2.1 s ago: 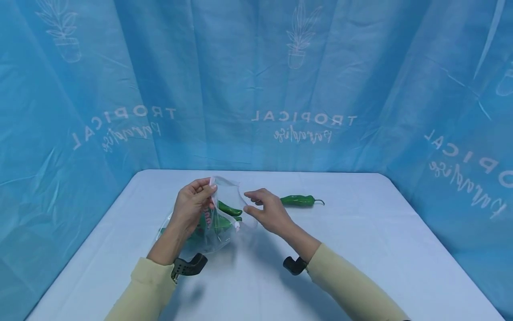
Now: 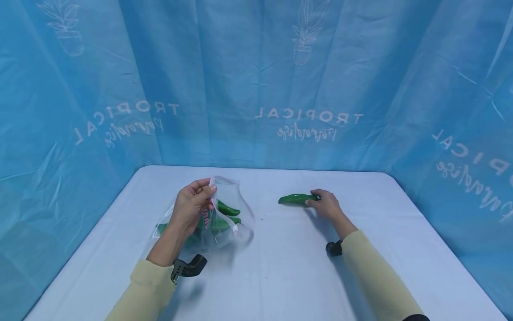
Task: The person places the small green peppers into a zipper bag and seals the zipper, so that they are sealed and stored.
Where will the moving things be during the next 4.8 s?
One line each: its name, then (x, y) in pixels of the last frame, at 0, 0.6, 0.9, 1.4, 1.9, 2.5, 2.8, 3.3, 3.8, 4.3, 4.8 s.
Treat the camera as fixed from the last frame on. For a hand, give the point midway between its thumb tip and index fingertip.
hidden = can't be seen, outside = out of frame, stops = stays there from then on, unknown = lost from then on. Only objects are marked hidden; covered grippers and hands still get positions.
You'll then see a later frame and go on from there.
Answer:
small green pepper: (298, 200) (300, 197) (299, 198) (293, 202) (277, 208) (250, 209) (239, 209) (228, 207) (224, 210) (229, 212) (229, 212)
right hand: (303, 195) (306, 202) (306, 204) (300, 208) (287, 212) (260, 211) (247, 209) (231, 206) (225, 205) (239, 208) (253, 212)

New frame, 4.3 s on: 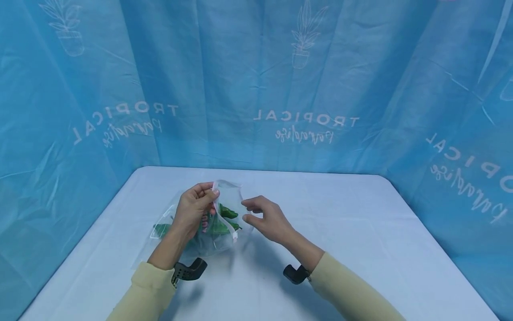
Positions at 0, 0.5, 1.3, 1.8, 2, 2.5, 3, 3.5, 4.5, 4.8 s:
left hand: (213, 187) (217, 190) (228, 194) (224, 196) (219, 203) (215, 230) (226, 255) (233, 258) (240, 251) (241, 253)
right hand: (237, 209) (252, 213) (269, 215) (275, 218) (276, 219) (274, 222) (264, 229) (249, 240) (239, 247) (239, 248)

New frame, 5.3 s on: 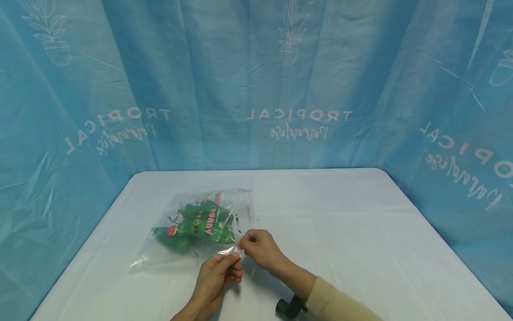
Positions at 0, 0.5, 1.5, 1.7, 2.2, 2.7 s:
left hand: (234, 255) (233, 257) (237, 264) stops
right hand: (236, 245) (235, 243) (243, 225) (242, 218) (241, 203) (241, 193)

